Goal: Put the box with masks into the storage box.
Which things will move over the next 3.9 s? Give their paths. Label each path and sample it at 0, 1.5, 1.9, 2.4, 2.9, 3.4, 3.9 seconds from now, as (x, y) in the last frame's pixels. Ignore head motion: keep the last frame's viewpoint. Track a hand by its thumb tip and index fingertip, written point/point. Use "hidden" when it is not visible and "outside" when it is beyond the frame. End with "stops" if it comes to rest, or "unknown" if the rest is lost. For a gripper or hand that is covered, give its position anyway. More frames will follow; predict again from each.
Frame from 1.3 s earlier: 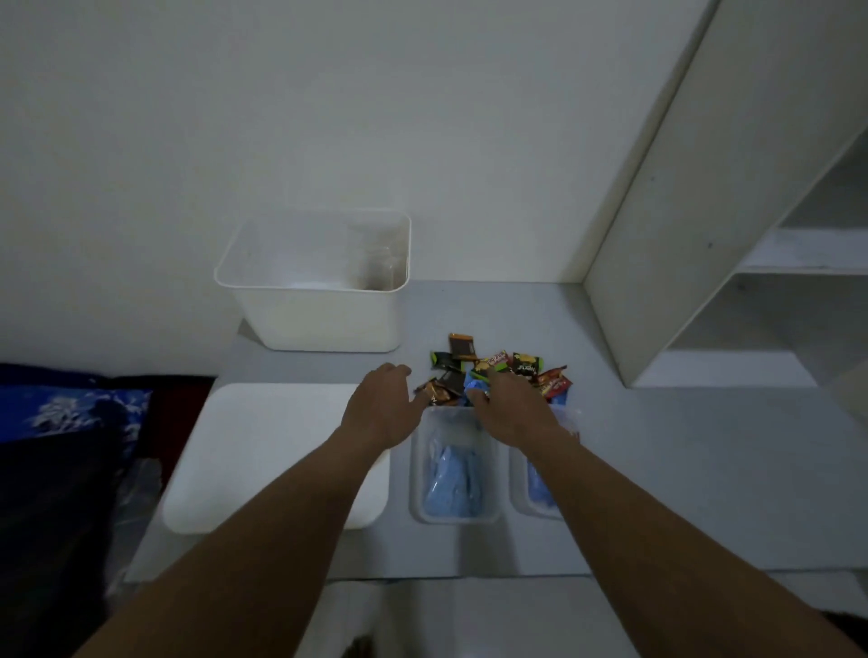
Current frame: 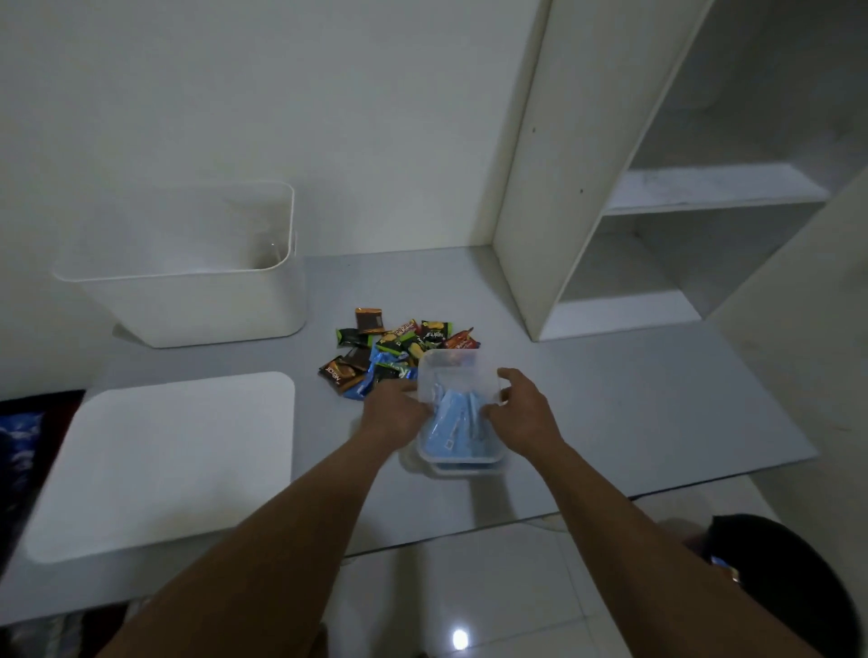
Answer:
clear plastic box with blue masks: (458, 408) (103, 148) (123, 199) (129, 224) (157, 250) (166, 270) hidden
second clear plastic box: (461, 459) (166, 225) hidden hidden hidden hidden hidden
left hand: (431, 413)/(424, 395) (57, 140)/(39, 94) (83, 194)/(80, 156) (91, 211)/(94, 184) (124, 240)/(128, 222) (146, 257)/(136, 237) (205, 206)/(189, 194)
right hand: (485, 408)/(499, 371) (145, 138)/(166, 91) (149, 197)/(179, 161) (153, 222)/(181, 189) (169, 245)/(200, 218) (182, 263)/(198, 249) (222, 209)/(238, 209)

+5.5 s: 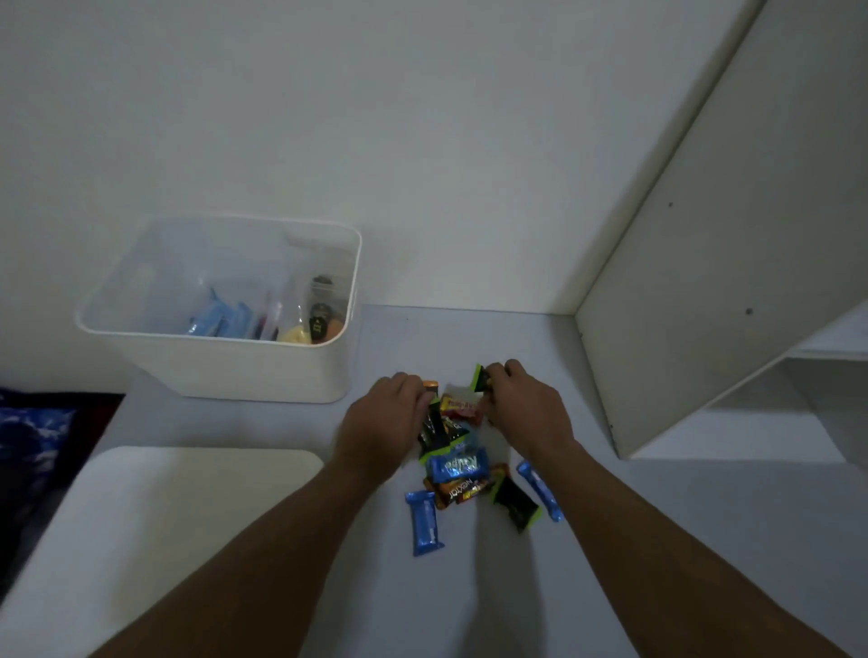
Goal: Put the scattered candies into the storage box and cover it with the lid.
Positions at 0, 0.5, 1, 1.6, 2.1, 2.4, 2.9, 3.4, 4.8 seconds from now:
handful of candies with black-green wrapper: (433, 427) (278, 269) (249, 260) (261, 298) (270, 328) (270, 328) (270, 328) (270, 328) hidden
handful of candies with dark and red wrappers: (481, 380) (351, 262) (308, 332) (308, 332) (308, 332) (308, 332) (308, 332) (308, 332) hidden
handful of candies with blue wrapper: (458, 464) (458, 464) (458, 464) (458, 464) (458, 464) (458, 464) (454, 446) (432, 391) hidden
handful of candies with black wrapper: hidden hidden hidden hidden hidden (503, 417) (484, 429) (488, 405) (314, 335)
left hand: (425, 393)/(415, 403) (209, 211)/(210, 236) (171, 204)/(178, 228) (297, 271)/(301, 286) (424, 404)/(418, 396) (481, 481)/(468, 428) (449, 466)/(439, 443) (432, 403)/(425, 385) (292, 296)/(276, 280)
right hand: (486, 391)/(495, 376) (317, 259)/(331, 254) (247, 292)/(268, 292) (339, 277)/(344, 267) (453, 376)/(474, 352) (491, 435)/(512, 404) (478, 434)/(489, 419) (475, 403)/(501, 406) (330, 284)/(350, 287)

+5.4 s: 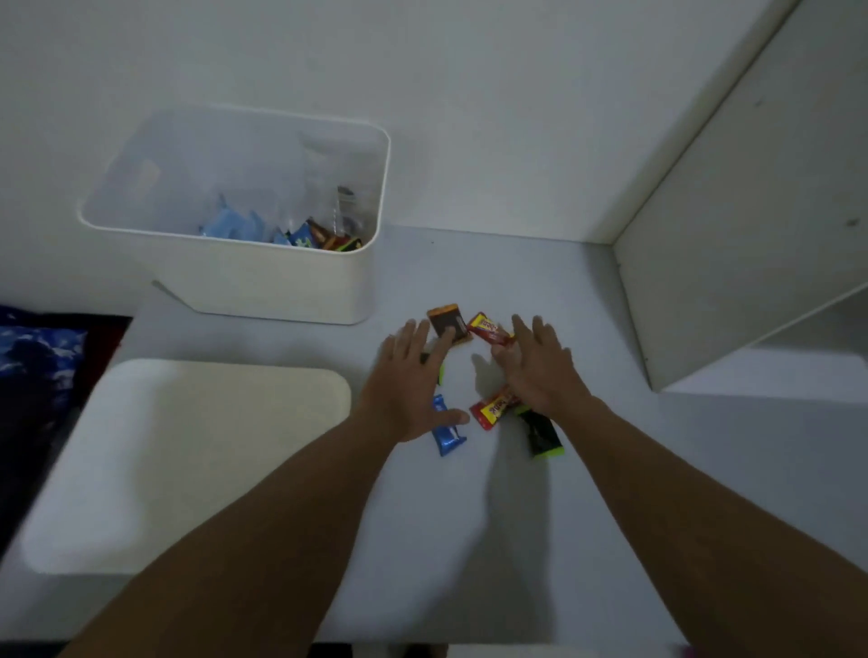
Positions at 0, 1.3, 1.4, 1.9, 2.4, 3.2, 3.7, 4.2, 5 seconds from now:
white storage box lid: (183, 461) (183, 461) (183, 461) (183, 461) (183, 461) (183, 461) (183, 461) (183, 461) (161, 489)
handful of blue and brown candies: (446, 430) (471, 413) (471, 414) (474, 418) (265, 156) (283, 230) (283, 230) (283, 230) hidden
handful of red-yellow candies: (494, 407) (500, 360) (506, 366) (517, 376) (382, 177) (282, 213) stops
left hand: (469, 414)/(446, 328) (481, 403)/(452, 388) (473, 394)/(452, 391) (483, 431)/(462, 411) (293, 163)/(263, 164) (311, 177)/(301, 168) (190, 211)/(184, 218) (115, 437)/(100, 422) (73, 477)/(50, 474)
right hand: (497, 344)/(518, 316) (502, 356)/(517, 354) (509, 361)/(524, 361) (516, 368)/(535, 372) (368, 157)/(391, 169) (360, 184)/(373, 186) (326, 216)/(361, 227) (287, 431)/(337, 408) (286, 493)/(312, 487)

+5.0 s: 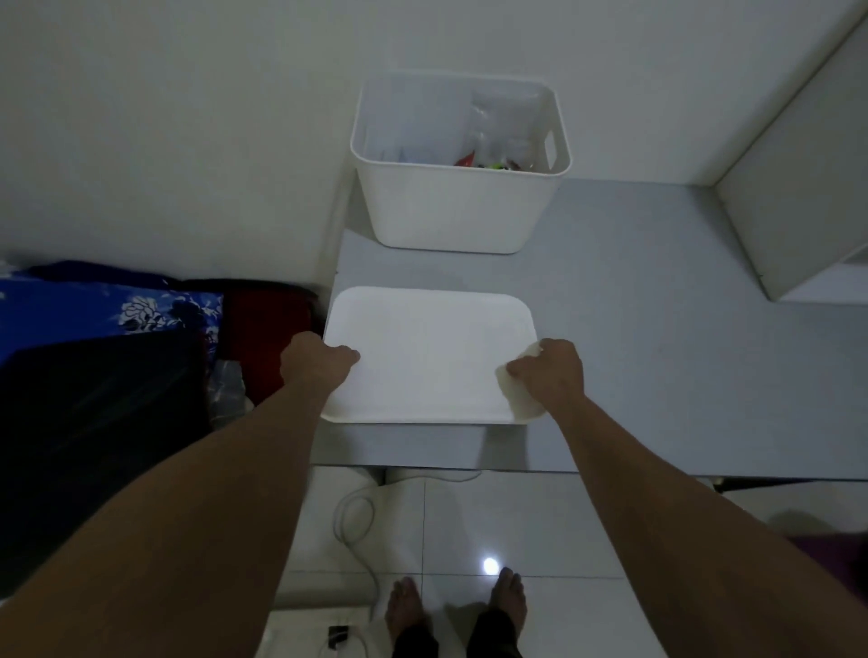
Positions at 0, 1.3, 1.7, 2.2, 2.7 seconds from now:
white storage box lid: (431, 355) (462, 124) stops
left hand: (355, 354)/(329, 356) (379, 111)/(360, 111) (406, 99)/(363, 82) (415, 105)/(373, 83) (445, 111)/(416, 79)
right hand: (513, 363)/(528, 361) (544, 131)/(557, 129) (536, 115)/(563, 98) (522, 114)/(559, 98) (522, 114)/(543, 97)

